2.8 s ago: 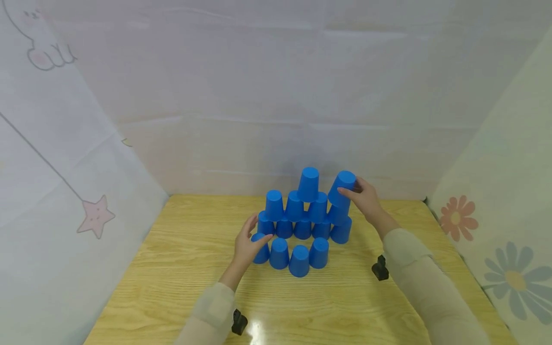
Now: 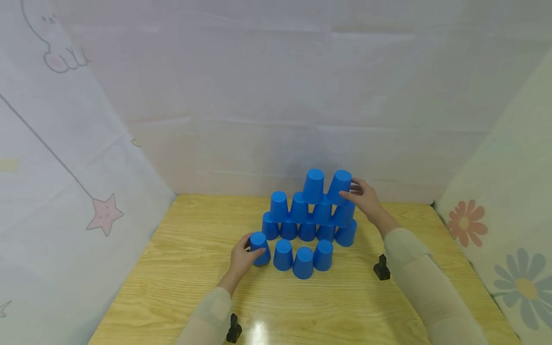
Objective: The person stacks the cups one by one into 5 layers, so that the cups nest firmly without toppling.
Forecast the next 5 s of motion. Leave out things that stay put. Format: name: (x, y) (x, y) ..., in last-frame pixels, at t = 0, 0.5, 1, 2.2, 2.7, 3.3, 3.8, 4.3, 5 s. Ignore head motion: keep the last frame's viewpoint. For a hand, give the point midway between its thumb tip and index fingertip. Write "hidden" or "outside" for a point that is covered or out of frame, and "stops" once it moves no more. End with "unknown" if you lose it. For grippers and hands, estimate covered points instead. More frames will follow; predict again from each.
blue plastic cup: (260, 248) (260, 240) (259, 229) (264, 203) (271, 192) (282, 183) (289, 182) stops
left hand: (254, 241) (254, 232) (253, 222) (259, 195) (264, 183) (275, 174) (282, 174) stops
right hand: (338, 185) (345, 190) (349, 197) (340, 228) (330, 242) (323, 249) (321, 249) (321, 249) (316, 248)

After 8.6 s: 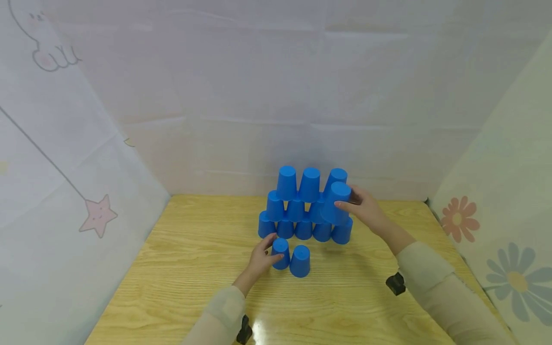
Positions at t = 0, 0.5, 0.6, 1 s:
blue plastic cup: (336, 203) (335, 189) (335, 184) (339, 169)
right hand: (331, 194) (331, 179) (332, 176) (335, 161)

